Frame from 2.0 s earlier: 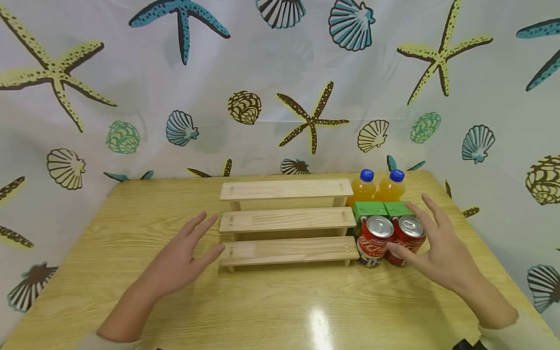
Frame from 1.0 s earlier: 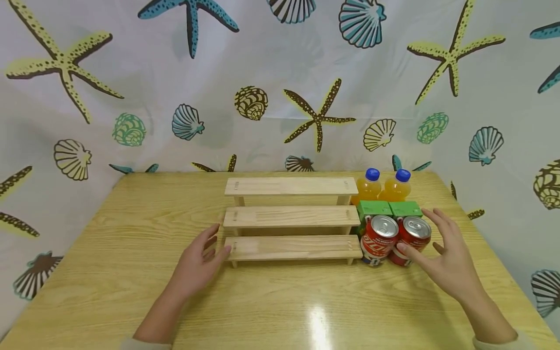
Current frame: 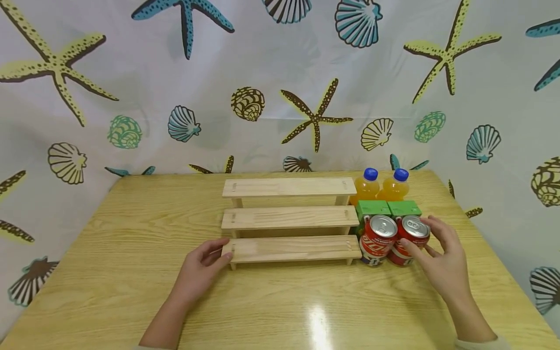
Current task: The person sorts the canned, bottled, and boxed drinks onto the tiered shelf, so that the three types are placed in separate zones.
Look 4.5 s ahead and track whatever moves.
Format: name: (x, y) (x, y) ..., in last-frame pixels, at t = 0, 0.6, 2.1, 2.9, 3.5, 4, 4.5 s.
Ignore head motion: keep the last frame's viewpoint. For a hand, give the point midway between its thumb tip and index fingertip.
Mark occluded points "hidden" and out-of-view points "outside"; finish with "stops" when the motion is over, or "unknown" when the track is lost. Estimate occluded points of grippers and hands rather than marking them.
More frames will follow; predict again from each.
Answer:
red cola can: (409, 239) (409, 239) (410, 239) (411, 238) (415, 237) (424, 237) (428, 230)
right hand: (383, 222) (383, 227) (382, 230) (383, 231) (388, 229) (397, 227) (403, 220)

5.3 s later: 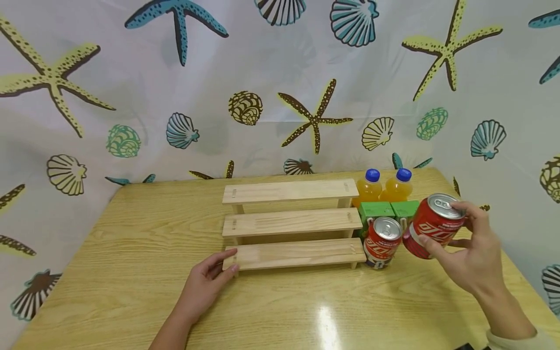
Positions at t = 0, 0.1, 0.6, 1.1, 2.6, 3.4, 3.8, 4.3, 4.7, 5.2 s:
red cola can: (434, 226) (433, 225) (425, 224) (408, 224) (340, 220) (316, 211) (304, 207) (290, 202) (282, 192) (271, 183)
right hand: (409, 215) (407, 215) (401, 214) (384, 214) (318, 211) (297, 203) (284, 199) (271, 194) (264, 185) (254, 177)

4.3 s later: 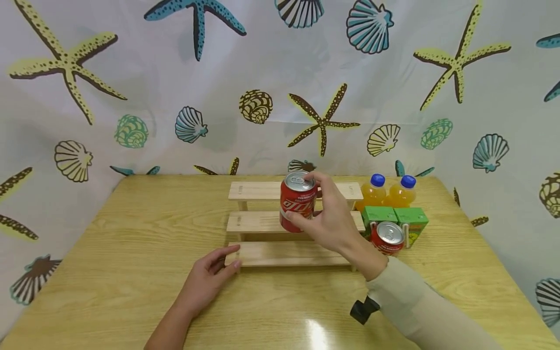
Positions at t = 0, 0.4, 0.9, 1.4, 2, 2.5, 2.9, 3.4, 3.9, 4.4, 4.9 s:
red cola can: (297, 201) (290, 192) (280, 181) (274, 175) (267, 170) stops
right hand: (279, 192) (273, 184) (264, 175) (258, 167) (251, 162) (250, 162) (250, 162) (256, 163) (260, 166) (267, 168) (273, 174)

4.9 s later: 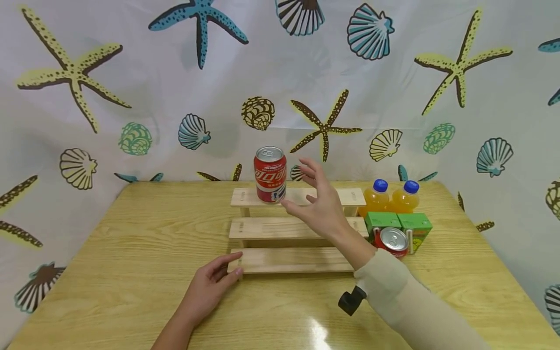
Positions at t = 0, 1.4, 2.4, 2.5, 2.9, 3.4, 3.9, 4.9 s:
right hand: (275, 179) (296, 199) (312, 215) (314, 217) (320, 220) (327, 222) (337, 226) (357, 235)

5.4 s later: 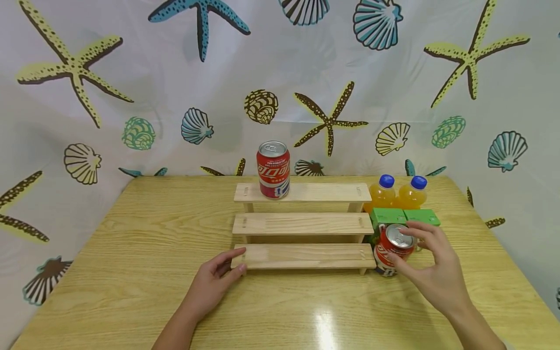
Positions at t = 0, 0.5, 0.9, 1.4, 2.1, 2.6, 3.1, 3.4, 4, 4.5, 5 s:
red cola can: (394, 249) (394, 249) (394, 249) (394, 247) (394, 247) (395, 247) (397, 246) (397, 247) (401, 247) (403, 245) (402, 241)

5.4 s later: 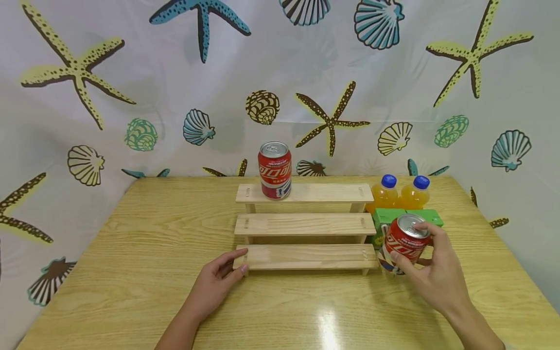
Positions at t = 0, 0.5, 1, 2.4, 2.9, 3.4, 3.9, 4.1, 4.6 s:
red cola can: (405, 244) (401, 241) (391, 237) (367, 214) (362, 203) (358, 192) (355, 180) (355, 177) (350, 171)
right hand: (377, 232) (373, 229) (365, 225) (344, 207) (338, 195) (334, 185) (331, 175) (331, 173) (326, 166)

